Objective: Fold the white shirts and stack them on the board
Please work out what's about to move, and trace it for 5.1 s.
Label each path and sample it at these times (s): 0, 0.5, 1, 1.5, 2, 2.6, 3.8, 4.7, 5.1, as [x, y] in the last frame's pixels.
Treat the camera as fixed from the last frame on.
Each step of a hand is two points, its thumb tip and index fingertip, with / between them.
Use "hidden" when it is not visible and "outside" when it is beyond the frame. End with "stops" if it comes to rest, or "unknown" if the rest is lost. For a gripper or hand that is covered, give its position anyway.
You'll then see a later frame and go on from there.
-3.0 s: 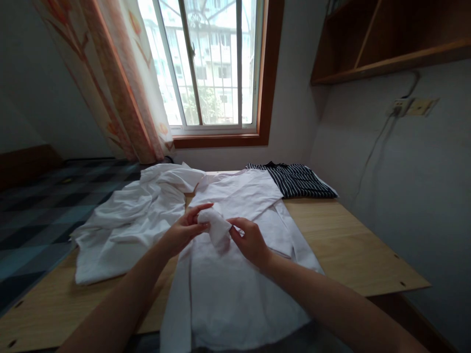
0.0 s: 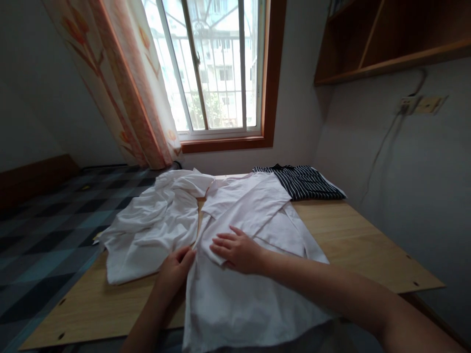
white collared shirt: [250, 240] [250, 241] [250, 242] [251, 241] [255, 244] [259, 247] [258, 244] [257, 246] [254, 243]
left hand: [198, 249]/[195, 263] [206, 253]/[200, 267] [205, 252]/[201, 265] [209, 256]/[206, 263] [215, 268]/[213, 244] [225, 282]/[222, 254] [226, 220]/[223, 209] [225, 218]/[223, 210] [212, 192]/[212, 191]
right hand: [220, 263]/[208, 247] [213, 286]/[202, 258] [207, 262]/[200, 248] [219, 265]/[214, 248] [292, 229]/[285, 222] [297, 254]/[290, 234] [235, 217]/[231, 219] [233, 222]/[228, 218] [267, 178]/[264, 173]

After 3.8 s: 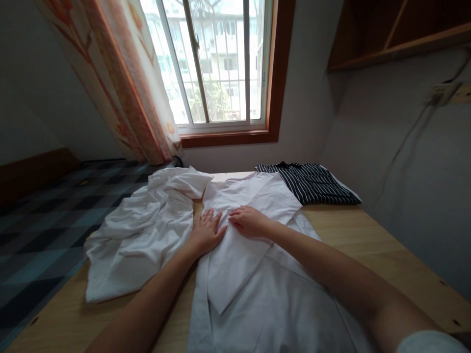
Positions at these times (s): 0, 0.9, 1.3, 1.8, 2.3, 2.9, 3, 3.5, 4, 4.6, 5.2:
white collared shirt: [259, 255] [259, 258] [256, 252] [256, 248] [256, 245] [251, 223] [251, 229] [252, 241] [253, 251] [251, 253] [251, 262]
left hand: [225, 226]/[222, 213] [223, 224]/[222, 213] [209, 194]/[210, 192] [211, 191]/[212, 190] unknown
right hand: [234, 224]/[229, 225] [231, 229]/[226, 225] [271, 179]/[268, 173] [276, 179]/[277, 176] [271, 166]/[273, 164] [302, 166]/[303, 169] [312, 196]/[309, 194] [326, 268]/[313, 259] [338, 276]/[322, 269] [319, 287]/[303, 282] [322, 299]/[314, 296]

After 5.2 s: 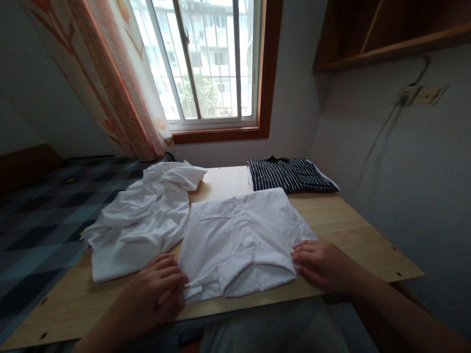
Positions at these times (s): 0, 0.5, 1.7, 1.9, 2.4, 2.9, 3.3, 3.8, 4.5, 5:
left hand: [182, 279]/[192, 279] [229, 210]/[232, 203] [218, 211]/[213, 202] [218, 211]/[213, 201] [219, 211]/[212, 201] [230, 217]/[229, 204] [241, 232]/[237, 212] [240, 242]/[237, 213] stops
right hand: [299, 264]/[294, 264] [241, 204]/[236, 198] [241, 207]/[243, 198] [246, 206]/[247, 198] [260, 200]/[261, 190] [267, 195]/[265, 191] [267, 195]/[265, 190] [244, 218]/[240, 208] [268, 220]/[266, 209] [283, 211]/[281, 200]

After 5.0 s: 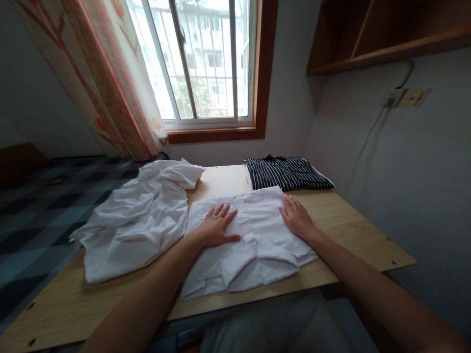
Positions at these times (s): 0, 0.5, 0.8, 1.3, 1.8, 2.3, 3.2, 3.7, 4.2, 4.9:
white collared shirt: [247, 238] [247, 237] [247, 236] [253, 240] [240, 264] [248, 267] [263, 263] [257, 267] [258, 265] [278, 264]
left hand: [241, 239]/[236, 211] [193, 221]/[183, 232] [192, 234]/[182, 249] [199, 232]/[199, 229] [220, 196]/[220, 195] [254, 196]/[257, 198] [245, 303]/[243, 313] unknown
right hand: [282, 208]/[280, 197] [288, 200]/[291, 192] [282, 200]/[285, 198] [290, 204]/[288, 198] [310, 288]/[314, 278] [292, 209]/[287, 194] [269, 203]/[270, 204] [266, 199]/[269, 201] [280, 198]/[281, 202] [319, 219]/[318, 230]

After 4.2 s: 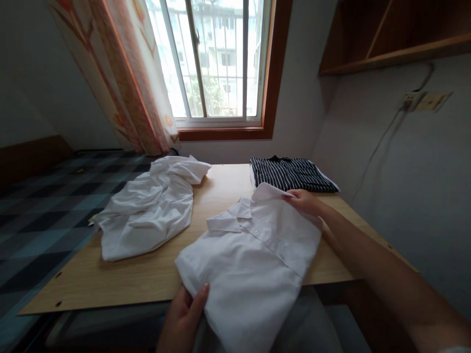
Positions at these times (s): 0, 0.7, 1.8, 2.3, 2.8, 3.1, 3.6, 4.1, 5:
white collared shirt: [254, 260] [274, 256] [308, 127] [289, 170] [290, 171] [287, 170] [287, 172] [287, 176] [283, 169]
left hand: [211, 282]/[210, 277] [210, 270]/[209, 273] [263, 127]/[265, 112] [258, 178]/[250, 170] [262, 179]/[256, 168] [261, 180]/[257, 171] [266, 187]/[266, 180] unknown
right hand: [280, 198]/[281, 202] [317, 221]/[316, 231] [358, 117]/[353, 120] [324, 173]/[326, 171] [324, 174]/[325, 169] [320, 177]/[320, 174] [288, 170]/[291, 169] [291, 166]/[292, 167] unknown

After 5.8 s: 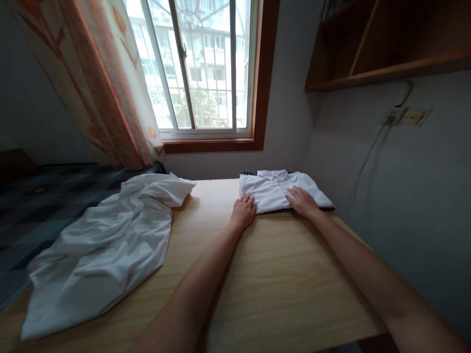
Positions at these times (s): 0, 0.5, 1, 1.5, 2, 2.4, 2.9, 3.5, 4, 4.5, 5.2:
white long-sleeved shirt: [107, 243] [107, 243] [102, 248] [100, 252] [123, 253] [153, 256] [174, 253] [175, 253] [176, 255] [217, 287] [227, 281]
left hand: [256, 204]/[254, 198] [232, 217]/[236, 210] [171, 231]/[145, 221] [161, 231]/[161, 228] [198, 228]/[204, 220] [232, 266]/[242, 259] [171, 231]/[169, 224] [177, 236]/[171, 237] [180, 241]/[174, 240] [217, 312]/[197, 329] [167, 224]/[165, 227]
right hand: [288, 198]/[289, 191] [254, 225]/[253, 212] [253, 226]/[252, 215] [254, 226]/[253, 219] [250, 230]/[245, 217] [243, 243]/[233, 232] [247, 243]/[235, 237] [240, 240]/[237, 232] [250, 234]/[233, 223] [279, 212]/[267, 199] [292, 206]/[288, 201]

